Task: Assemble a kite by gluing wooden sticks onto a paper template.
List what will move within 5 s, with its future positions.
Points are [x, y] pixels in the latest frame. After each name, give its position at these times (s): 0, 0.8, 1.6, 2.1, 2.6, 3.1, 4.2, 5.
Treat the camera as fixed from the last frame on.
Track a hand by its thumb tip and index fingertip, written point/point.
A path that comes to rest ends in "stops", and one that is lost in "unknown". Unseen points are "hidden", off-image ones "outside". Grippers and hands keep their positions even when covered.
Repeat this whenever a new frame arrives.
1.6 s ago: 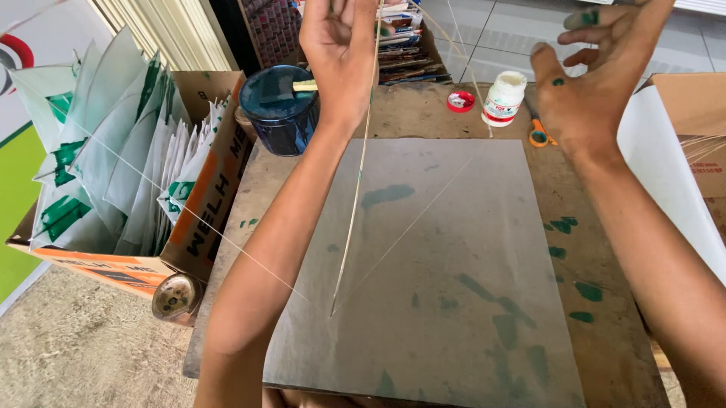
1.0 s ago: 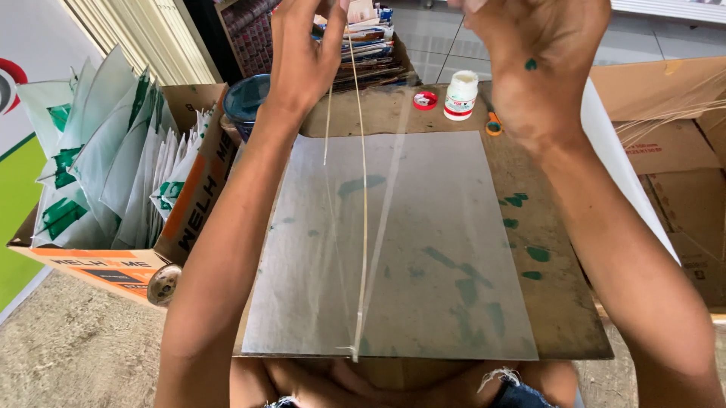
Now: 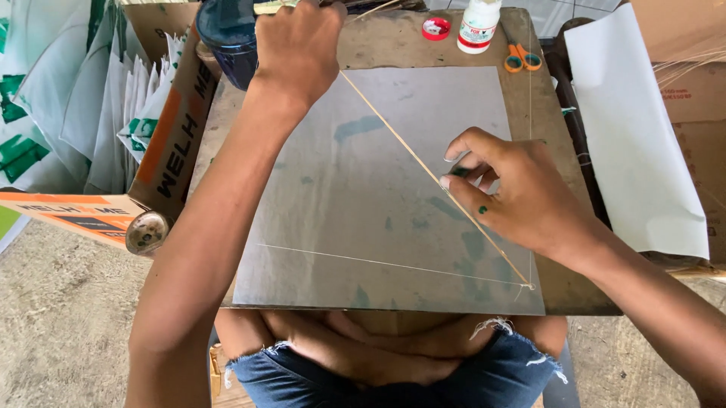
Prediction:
bamboo kite frame with string: [406, 145] [386, 141] [386, 138] [384, 134] [388, 148] [389, 157] [390, 171] [390, 179]
left hand: [299, 52]/[325, 40] [300, 66]/[321, 65] [293, 86]/[310, 86] [361, 130]/[381, 116] [381, 144]/[371, 153] [363, 149]/[366, 169] [371, 165]/[362, 177] [355, 166]/[359, 182]
right hand: [447, 183]/[452, 168] [429, 203]/[439, 179] [443, 187]/[445, 172] [447, 189]/[448, 172] [446, 197]/[447, 178] [442, 211]/[440, 186] [444, 217]/[424, 185] [445, 238]/[429, 205]

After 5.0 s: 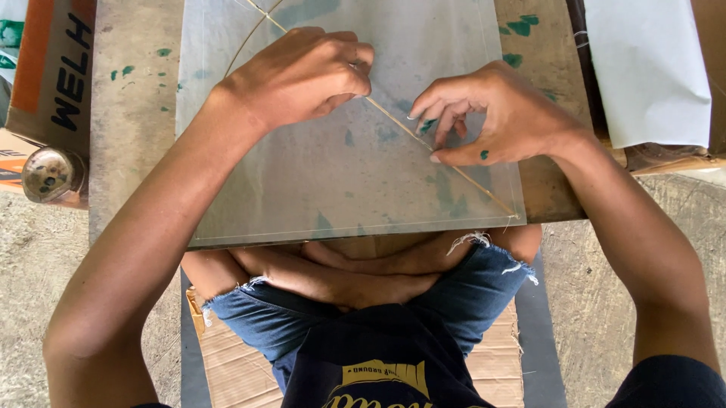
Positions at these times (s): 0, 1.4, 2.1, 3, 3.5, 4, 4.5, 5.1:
left hand: [315, 80]/[322, 100] [328, 83]/[348, 105] [333, 85]/[352, 105] [334, 82]/[351, 103] [333, 83]/[352, 102] [325, 89]/[333, 98] [321, 85]/[343, 100] [328, 84]/[350, 101]
right hand: [432, 162]/[411, 123] [437, 168]/[412, 128] [438, 169]/[413, 133] [441, 172]/[415, 131] stops

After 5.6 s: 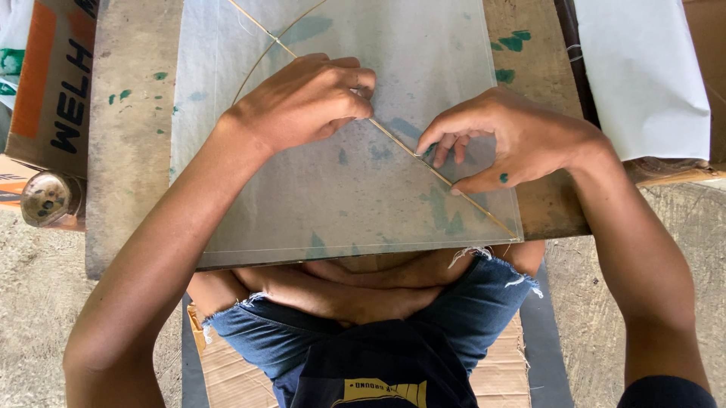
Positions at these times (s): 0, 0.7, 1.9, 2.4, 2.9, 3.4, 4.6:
right hand: [453, 198]/[417, 153] [476, 216]/[422, 180] [481, 214]/[430, 186] [484, 221]/[431, 191] [484, 218]/[431, 189] [484, 218]/[431, 190] [490, 222]/[436, 194]

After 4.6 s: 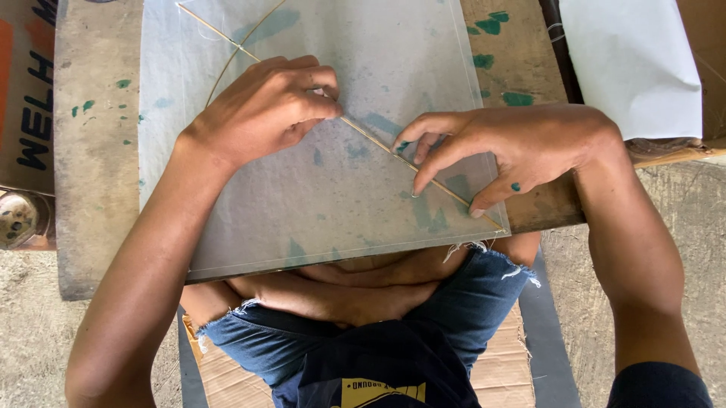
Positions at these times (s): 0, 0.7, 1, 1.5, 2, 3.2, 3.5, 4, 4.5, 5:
bamboo kite frame with string: [337, 114] [337, 115] [337, 116] [336, 116] [336, 113] [353, 114] [353, 114] [348, 111] [343, 116] [333, 120]
left hand: [303, 106]/[333, 116] [303, 110]/[321, 123] [300, 112]/[325, 124] [301, 113]/[330, 123] [296, 111]/[331, 120] [316, 101]/[341, 116] [319, 103]/[341, 115] [307, 105]/[342, 113] [312, 114]/[337, 121] [318, 113]/[321, 130]
right hand: [474, 223]/[417, 198] [479, 217]/[422, 200] [476, 214]/[431, 195] [472, 221]/[414, 192] [492, 242]/[422, 202] [504, 232]/[445, 205] [508, 235]/[447, 207] [511, 231]/[446, 207] [452, 189]/[414, 189] [373, 152]/[351, 138]

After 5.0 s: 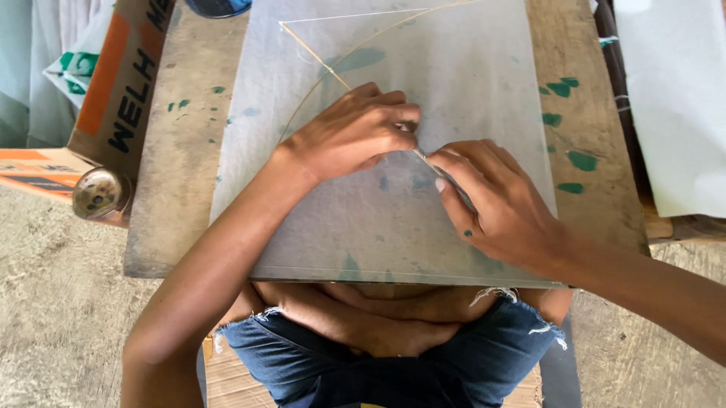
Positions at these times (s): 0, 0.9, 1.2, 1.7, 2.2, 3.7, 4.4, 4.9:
bamboo kite frame with string: [408, 145] [407, 139] [407, 138] [399, 133] [400, 133] [392, 136] [387, 134] [384, 132]
left hand: [390, 137]/[390, 152] [389, 132]/[400, 148] [393, 129]/[402, 147] [408, 104]/[417, 102] outside [275, 28]/[310, 8] [276, 28]/[307, 12] [279, 12]/[306, 7]
right hand: [447, 178]/[430, 163] [419, 200]/[408, 164] [417, 205]/[406, 166] [418, 208]/[406, 167] [418, 216]/[406, 173] [402, 224]/[398, 178] [329, 95]/[309, 73] [326, 97]/[311, 86]

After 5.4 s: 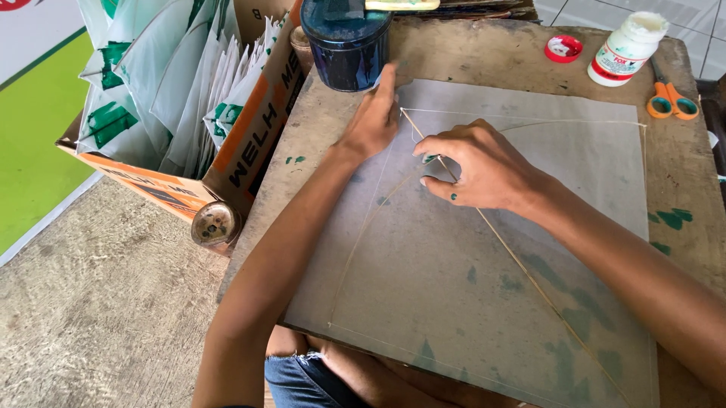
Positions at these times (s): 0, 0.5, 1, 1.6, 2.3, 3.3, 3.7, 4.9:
bamboo kite frame with string: [479, 211] [479, 213] [485, 218] [484, 220] [488, 223] stops
left hand: [392, 103]/[401, 66] [393, 116]/[413, 62] [389, 115]/[412, 67] [423, 96]/[415, 41] [380, 93]/[413, 64] [414, 85]/[419, 62] [406, 78]/[419, 61] [404, 78]/[410, 57]
right hand: [427, 178]/[418, 155] [430, 177]/[420, 152] [436, 176]/[425, 157] [438, 177]/[423, 156] [443, 180]/[426, 157] [449, 179]/[428, 156] [447, 179]/[426, 162] [450, 185]/[428, 166]

